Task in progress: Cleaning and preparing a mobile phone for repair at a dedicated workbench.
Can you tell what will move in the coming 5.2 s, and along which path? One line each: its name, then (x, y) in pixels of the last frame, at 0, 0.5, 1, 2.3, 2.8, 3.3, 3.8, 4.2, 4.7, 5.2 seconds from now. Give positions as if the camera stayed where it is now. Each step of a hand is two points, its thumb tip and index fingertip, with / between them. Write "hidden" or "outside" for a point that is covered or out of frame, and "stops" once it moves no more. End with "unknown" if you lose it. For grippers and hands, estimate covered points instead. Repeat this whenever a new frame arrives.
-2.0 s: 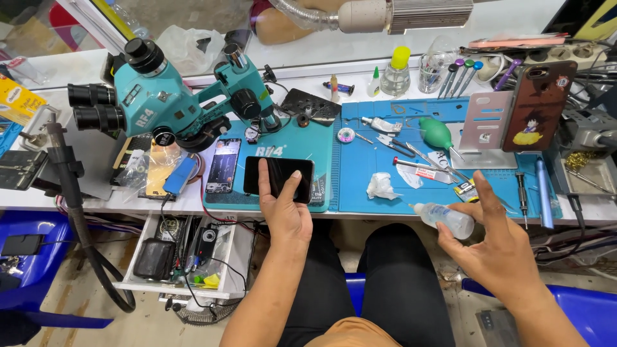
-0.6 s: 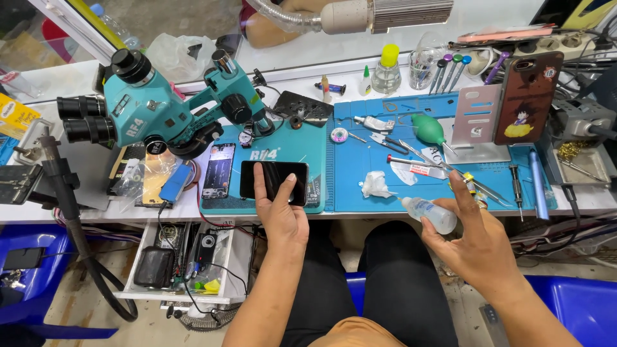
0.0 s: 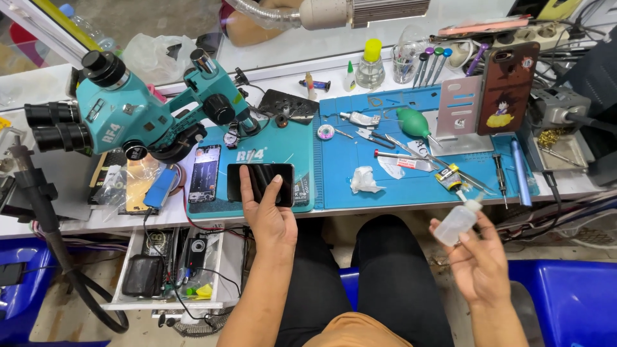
black smartphone: (260, 184) (262, 184) (264, 184) (285, 187) (286, 187) (285, 182) (290, 183) (292, 182) (311, 186) (320, 189)
translucent plastic squeeze bottle: (456, 223) (489, 161) stops
crumpled white tissue: (364, 180) (364, 180) (364, 180) (353, 190) (335, 210) (332, 220) (338, 215) (342, 214) (387, 203) (383, 215)
left hand: (278, 177)/(241, 166) (280, 178)/(242, 167) (283, 179)/(244, 166) (310, 186)/(266, 167) (311, 188)/(267, 171) (311, 184)/(266, 165) (315, 184)/(270, 165) (315, 183)/(270, 162) (340, 204)/(298, 163) (354, 219)/(324, 172)
right hand: (464, 235)/(475, 215) (485, 176)/(538, 145) (383, 198)/(383, 171) (338, 179)/(342, 180) (318, 199)/(329, 201) (320, 210)/(331, 213) (323, 205)/(335, 210) (325, 201)/(339, 208) (369, 187)/(377, 193) (362, 213)/(372, 214)

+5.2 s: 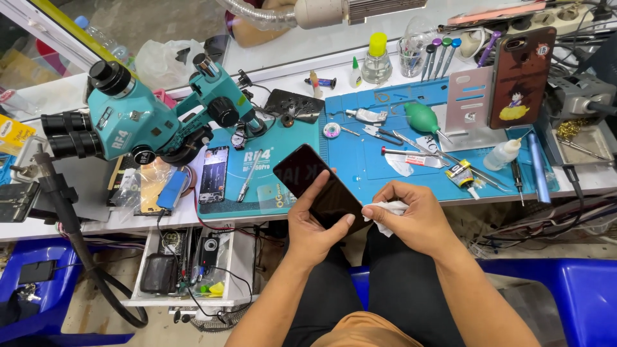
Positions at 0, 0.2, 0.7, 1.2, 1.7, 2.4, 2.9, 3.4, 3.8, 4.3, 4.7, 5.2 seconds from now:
black smartphone: (322, 189) (327, 190) (327, 189) (327, 190) (326, 193) (315, 174) (302, 168) (301, 171) (298, 170) (292, 169) (295, 165) (351, 162)
crumpled white tissue: (387, 214) (384, 209) (384, 216) (383, 216) (385, 224) (379, 288) (392, 197) (425, 173) stops
left hand: (357, 219)/(325, 172) (357, 218)/(328, 170) (353, 218)/(327, 168) (352, 218)/(327, 169) (352, 219)/(328, 171) (336, 178)/(306, 148) (326, 167)/(291, 145) (316, 169)/(290, 149) (311, 165)/(287, 147) (309, 164)/(277, 149) (317, 160)/(277, 144) (372, 177)/(340, 135)
right hand: (365, 212)/(376, 213) (362, 205)/(373, 205) (363, 210)/(374, 211) (362, 213)/(372, 213) (365, 223)/(376, 225) (363, 286)/(374, 286) (377, 197)/(383, 188) (428, 169)/(437, 158) (449, 157)/(444, 148) (491, 185)/(490, 191) (480, 229)/(482, 229) (471, 275)/(371, 237)

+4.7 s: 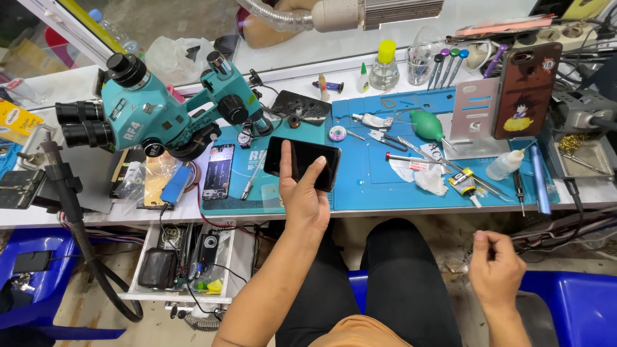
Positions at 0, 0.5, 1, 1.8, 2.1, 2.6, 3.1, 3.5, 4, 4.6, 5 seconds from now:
black smartphone: (303, 164) (359, 163) (359, 160) (286, 184) (285, 184) (305, 174) (293, 172) (293, 172) (305, 173) stops
yellow and black glue tube: (463, 182) (463, 182) (463, 182) (463, 182) (459, 183) (368, 189) (368, 188) (365, 190) (394, 193) (369, 209) (369, 208)
left hand: (324, 160)/(285, 142) (379, 178)/(348, 136) (378, 179)/(345, 134) (308, 185)/(270, 161) (309, 184)/(270, 161) (330, 176)/(289, 153) (318, 171)/(276, 150) (312, 168)/(276, 152) (328, 170)/(288, 152) stops
right hand: (480, 237)/(482, 237) (481, 271)/(379, 234) (492, 283)/(373, 233) (480, 191)/(486, 182) (476, 195)/(477, 187) (381, 195)/(378, 192) (416, 205)/(388, 186) (368, 191)/(364, 178) (385, 195)/(398, 188) (358, 210)/(373, 206) (358, 210)/(374, 208)

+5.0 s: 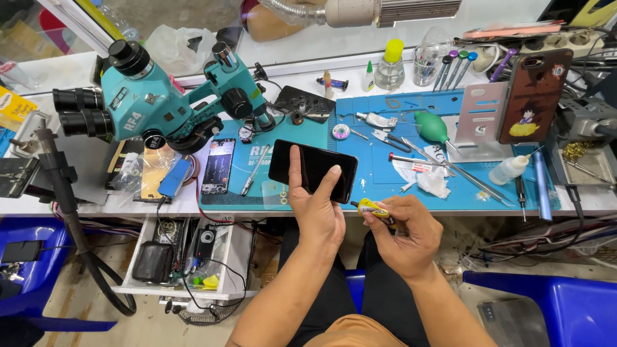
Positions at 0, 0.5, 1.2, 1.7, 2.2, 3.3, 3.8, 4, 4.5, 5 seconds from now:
black smartphone: (313, 171) (315, 171) (315, 172) (317, 173) (318, 174) (321, 175) (321, 176) (322, 177) (311, 178) (291, 174)
yellow and black glue tube: (374, 209) (376, 207) (378, 203) (380, 201) (382, 199) (390, 195) (392, 193) (395, 190) (414, 163) (381, 185)
left hand: (336, 172)/(294, 151) (339, 171)/(296, 150) (341, 173)/(296, 150) (343, 172)/(296, 148) (345, 174)/(297, 148) (347, 178)/(301, 153) (348, 179)/(302, 152) (349, 179)/(302, 153) (338, 179)/(291, 155) (319, 176)/(268, 157)
right hand: (363, 211)/(379, 210) (364, 208)/(381, 208) (368, 207)/(386, 208) (370, 203)/(386, 205) (377, 201)/(393, 203) (382, 195)/(398, 196) (382, 194)/(399, 196) (383, 191)/(402, 193) (405, 160)/(423, 154) (380, 175)/(381, 142)

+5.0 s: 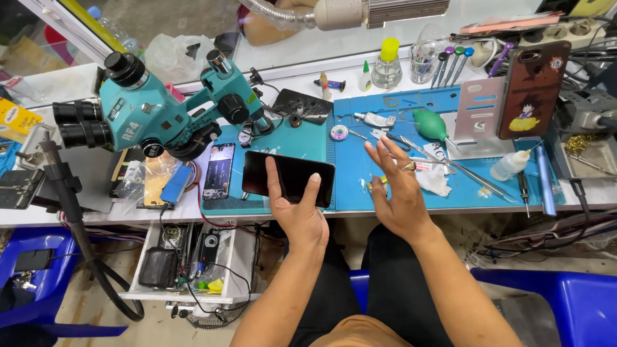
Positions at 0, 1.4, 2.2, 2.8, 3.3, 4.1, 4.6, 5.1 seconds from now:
black smartphone: (288, 179) (286, 181) (282, 179) (272, 181) (278, 184) (290, 188) (301, 190) (295, 188)
left hand: (316, 180)/(264, 162) (315, 179)/(262, 165) (309, 177)/(258, 166) (300, 180)/(248, 170) (305, 182)/(253, 171) (315, 188)/(268, 170) (330, 191)/(278, 170) (327, 189)/(272, 169)
right hand: (377, 177)/(376, 144) (361, 218)/(345, 177) (358, 224)/(346, 184) (396, 212)/(392, 177) (439, 205)/(427, 185) (459, 196)/(470, 175) (391, 208)/(365, 180) (375, 211)/(344, 190)

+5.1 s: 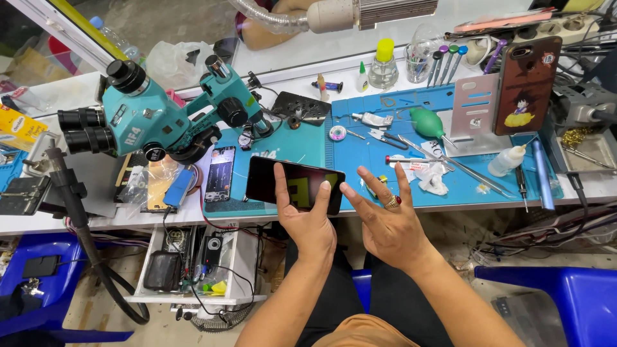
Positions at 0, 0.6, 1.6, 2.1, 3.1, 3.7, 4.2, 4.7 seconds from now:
black smartphone: (295, 186) (295, 186) (299, 186) (297, 185) (301, 184) (309, 185) (312, 187) (307, 185)
crumpled white tissue: (432, 179) (432, 179) (431, 177) (432, 191) (419, 198) (436, 210) (380, 204) (364, 219)
left hand: (327, 186)/(272, 168) (326, 184)/(272, 169) (314, 179)/(283, 164) (312, 178)/(281, 161) (319, 179)/(285, 161) (331, 182)/(293, 161) (342, 188)/(290, 165) (335, 187)/(284, 168)
right hand: (374, 207)/(343, 186) (368, 220)/(341, 199) (446, 207)/(435, 187) (442, 195)/(457, 184) (433, 199)/(440, 191) (438, 197)/(439, 185) (367, 184)/(366, 181) (353, 203)/(365, 199)

